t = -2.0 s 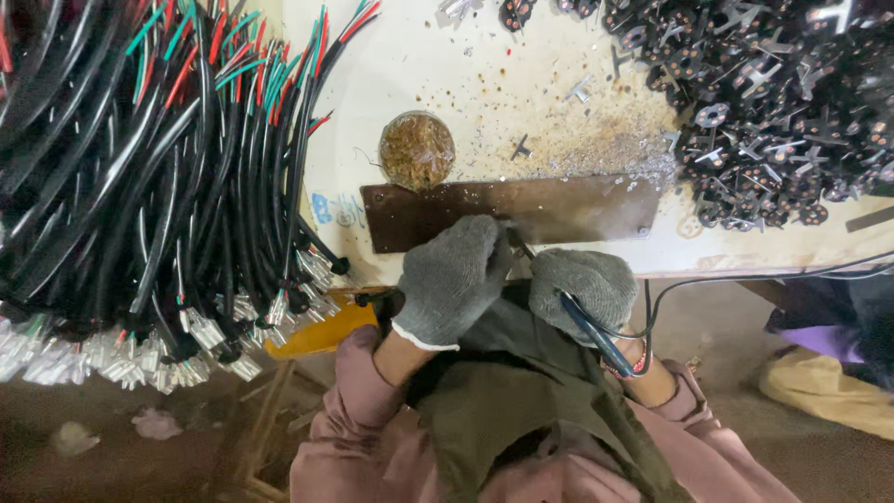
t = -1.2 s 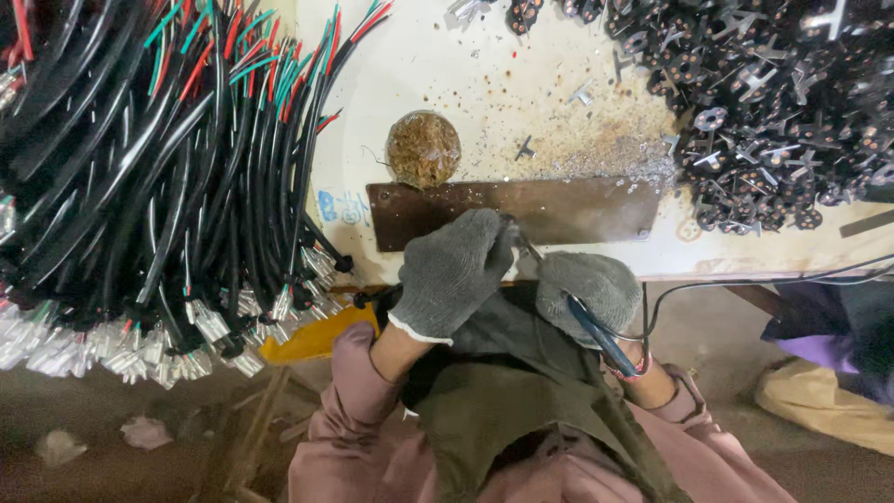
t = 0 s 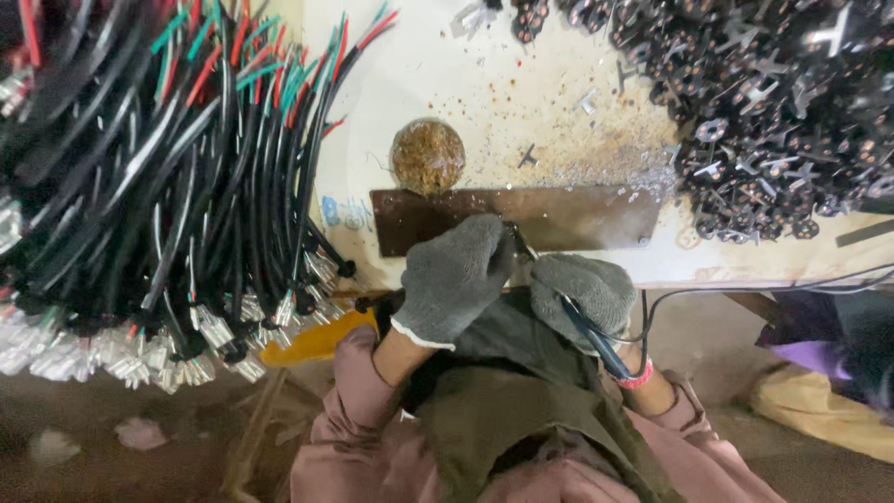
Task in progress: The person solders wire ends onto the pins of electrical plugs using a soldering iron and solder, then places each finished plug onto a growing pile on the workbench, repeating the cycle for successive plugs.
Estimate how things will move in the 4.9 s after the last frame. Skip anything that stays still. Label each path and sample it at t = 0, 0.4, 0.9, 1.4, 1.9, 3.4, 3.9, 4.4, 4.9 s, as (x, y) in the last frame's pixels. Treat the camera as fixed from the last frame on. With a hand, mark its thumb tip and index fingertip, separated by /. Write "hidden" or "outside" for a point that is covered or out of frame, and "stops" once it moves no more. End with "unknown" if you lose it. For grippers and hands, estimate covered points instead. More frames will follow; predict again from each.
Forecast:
blue-handled soldering iron: (570, 306) (572, 307) (685, 343) (611, 290) (567, 262) (568, 294) (583, 285) (574, 277) (587, 278)
round black plug plate with metal pin: (508, 229) (509, 232) (485, 236) (508, 236) (503, 232) (497, 235) (501, 236) (498, 237) (512, 234)
left hand: (508, 249)/(497, 241) (505, 254)/(496, 244) (491, 256)/(478, 247) (504, 249)/(492, 247) (511, 260)/(498, 243) (486, 281)/(496, 251) (499, 267)/(501, 258) (499, 268)/(494, 259) (511, 270)/(510, 259)
right hand: (538, 293)/(546, 272) (540, 290)/(545, 273) (648, 283)/(637, 264) (569, 286)/(585, 263) (529, 235)/(543, 206) (517, 274)/(527, 267) (522, 267)/(570, 241) (525, 263)/(554, 231) (534, 262)/(574, 239)

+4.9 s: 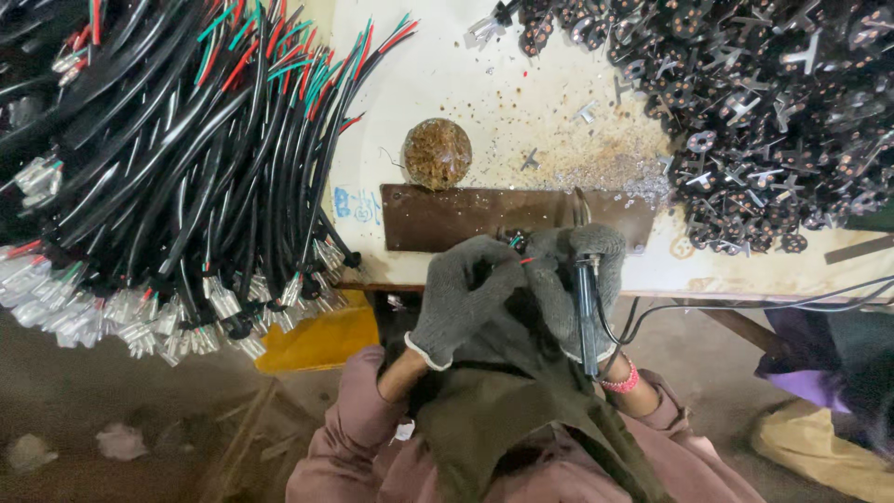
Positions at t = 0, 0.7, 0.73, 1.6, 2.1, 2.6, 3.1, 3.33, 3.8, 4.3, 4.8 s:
blue-handled soldering iron: (585, 285) (611, 277) (610, 276) (564, 288) (561, 286) (577, 282) (576, 313) stops
black cable with red and green wires: (506, 263) (384, 161) (388, 162) (507, 243) (510, 238) stops
round black plug plate with metal pin: (514, 240) (376, 134) (381, 129) (513, 237) (520, 231) (521, 233) stops
left hand: (512, 275)/(511, 265) (395, 170)/(390, 167) (400, 164)/(397, 161) (504, 271)/(504, 253) (506, 259)/(506, 239) (507, 251)/(504, 239) (511, 248)/(506, 240) (514, 257)/(514, 241) (515, 254)/(508, 242) (513, 256)/(509, 242) (512, 253)/(514, 236)
right hand: (534, 269)/(574, 246) (567, 253)/(604, 235) (565, 253)/(601, 236) (537, 260)/(534, 240) (527, 264)/(544, 242) (535, 263)/(552, 231) (551, 296)/(561, 273) (550, 299)/(559, 278) (548, 297)/(556, 279) (550, 300)/(551, 286) (541, 301)/(551, 279)

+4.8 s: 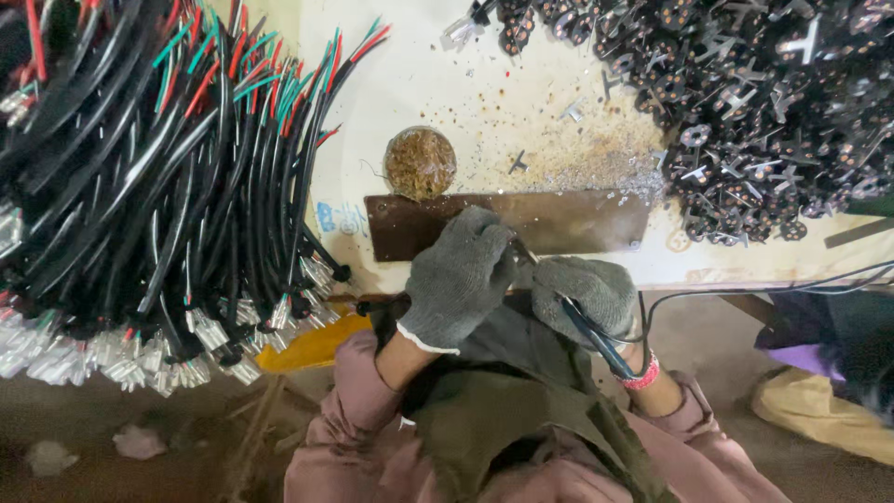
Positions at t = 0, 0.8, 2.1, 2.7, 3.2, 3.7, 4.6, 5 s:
blue-handled soldering iron: (573, 307) (569, 311) (637, 222) (500, 221) (494, 202) (555, 248) (597, 280) (599, 293)
black cable with red and green wires: (507, 240) (507, 239) (469, 237) (435, 251) (439, 248) (445, 243) (450, 240) (500, 245)
round black plug plate with metal pin: (513, 239) (511, 237) (476, 233) (454, 239) (456, 236) (457, 232) (460, 233) (506, 241)
round black plug plate with metal pin: hidden hidden (477, 162) (450, 175) (451, 152) (473, 172) (517, 211) (517, 211)
left hand: (504, 252)/(505, 236) (507, 256)/(500, 242) (464, 233)/(461, 240) (443, 240)/(442, 244) (449, 238)/(444, 242) (447, 235)/(444, 238) (448, 236)/(447, 240) (500, 256)/(495, 245)
right hand: (536, 298)/(545, 277) (536, 296)/(541, 276) (593, 171)/(626, 152) (488, 203)/(476, 170) (469, 175)/(466, 142) (509, 200)/(517, 176) (536, 255)/(545, 231) (567, 266)/(563, 265)

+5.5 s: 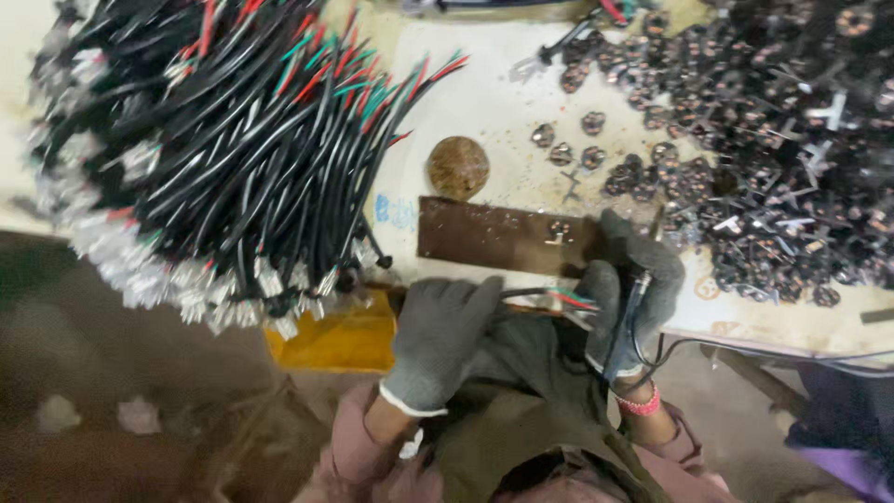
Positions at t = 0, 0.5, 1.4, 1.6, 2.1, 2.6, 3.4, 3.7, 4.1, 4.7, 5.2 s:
blue-handled soldering iron: (637, 293) (623, 286) (613, 321) (602, 321) (600, 323) (612, 326) (596, 340) (606, 330) (619, 331) (595, 292) (573, 296)
black cable with red and green wires: hidden hidden (528, 299) (528, 298) (522, 300) (527, 305) (523, 299) (533, 308) (537, 309) (431, 222) (516, 260)
round black plug plate with metal pin: (557, 232) (557, 232) (557, 232) (557, 232) (557, 232) (557, 232) (557, 232) (557, 232) (557, 232) (549, 238) (532, 247)
left hand: (495, 298)/(507, 260) (371, 218)/(363, 182) (512, 318)/(520, 300) (515, 313)/(522, 289) (508, 310)/(511, 302) (513, 315)/(515, 300) (521, 310)/(521, 300) (518, 321)/(521, 306) (527, 320)/(528, 315) (447, 205)/(439, 207) (514, 269)/(509, 257)
right hand: (601, 268)/(633, 248) (587, 261)/(609, 238) (559, 305)/(585, 284) (539, 309)/(575, 281) (538, 310)/(575, 279) (542, 307)/(562, 298) (544, 311)/(573, 285) (547, 326)/(576, 284) (553, 314)/(591, 287) (551, 261)/(589, 247) (531, 283)/(565, 253)

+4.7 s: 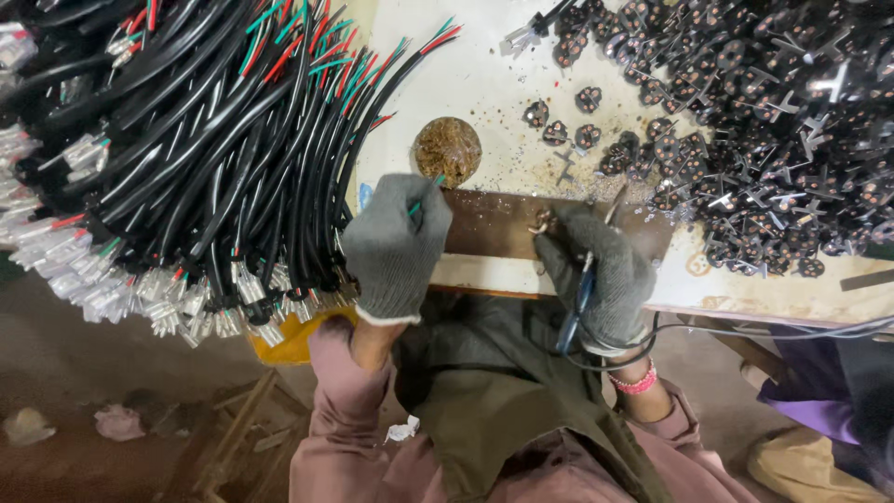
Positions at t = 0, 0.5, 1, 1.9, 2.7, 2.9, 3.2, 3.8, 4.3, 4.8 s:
blue-handled soldering iron: (587, 272) (564, 278) (586, 323) (582, 319) (583, 320) (584, 323) (583, 315) (577, 313) (616, 314) (636, 350)
black cable with red and green wires: (416, 207) (505, 242) (513, 242) (517, 243) (519, 241) (521, 242) (519, 241) (519, 238) (518, 240) (515, 246)
round black plug plate with metal pin: (542, 221) (523, 232) (521, 234) (522, 234) (525, 235) (527, 236) (525, 235) (524, 233) (523, 235) (520, 241)
left hand: (433, 188)/(425, 191) (504, 252)/(498, 239) (515, 256)/(511, 241) (521, 249)/(511, 247) (521, 249)/(512, 247) (520, 250)/(514, 246) (520, 251)/(513, 247) (523, 248)/(513, 244) (522, 248)/(509, 248) (520, 254)/(506, 254)
right hand: (541, 243)/(581, 227) (521, 265)/(556, 234) (559, 304)/(566, 282) (548, 307)/(559, 285) (553, 303)/(561, 283) (552, 301)/(561, 283) (546, 300)/(556, 282) (545, 298)/(557, 278) (585, 291)/(593, 266) (590, 284)/(612, 266)

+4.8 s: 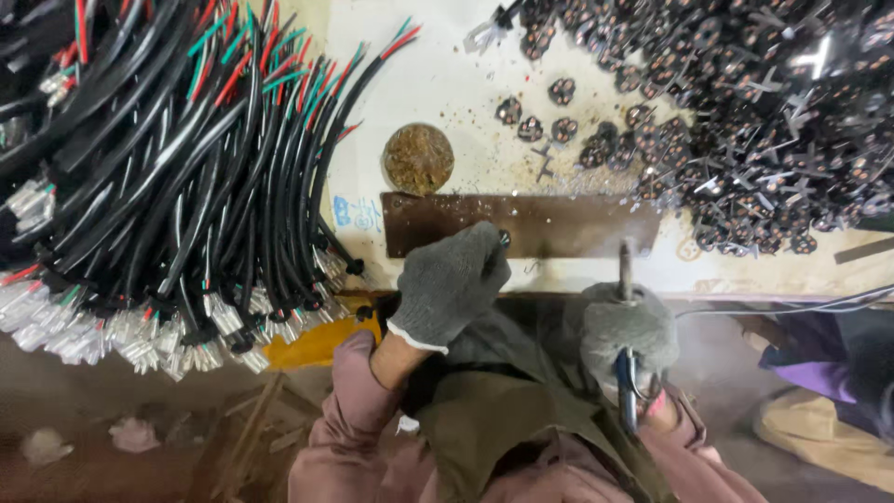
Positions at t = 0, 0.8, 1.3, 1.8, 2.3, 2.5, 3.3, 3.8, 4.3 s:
blue-handled soldering iron: (626, 342) (569, 327) (571, 315) (589, 287) (580, 288) (585, 287) (590, 298) (585, 290) (559, 286)
black cable with red and green wires: (499, 243) (491, 238) (489, 263) (500, 263) (501, 265) (500, 264) (492, 261) (363, 208) (510, 274)
round black plug plate with metal pin: (503, 238) (495, 232) (484, 238) (498, 242) (503, 243) (496, 240) (489, 247) (351, 185) (509, 244)
left hand: (504, 250)/(490, 252) (499, 247)/(484, 247) (492, 282)/(494, 264) (501, 288)/(500, 265) (496, 277)/(496, 265) (495, 277)/(491, 263) (471, 267)/(474, 251) (385, 212)/(381, 209) (504, 285)/(503, 266)
right hand: (577, 278)/(597, 259) (517, 295)/(529, 280) (521, 288)/(526, 277) (528, 273)/(565, 241) (526, 279)/(559, 249) (539, 279)/(556, 250) (536, 281)/(564, 254) (533, 260)/(547, 244) (526, 276)/(533, 247)

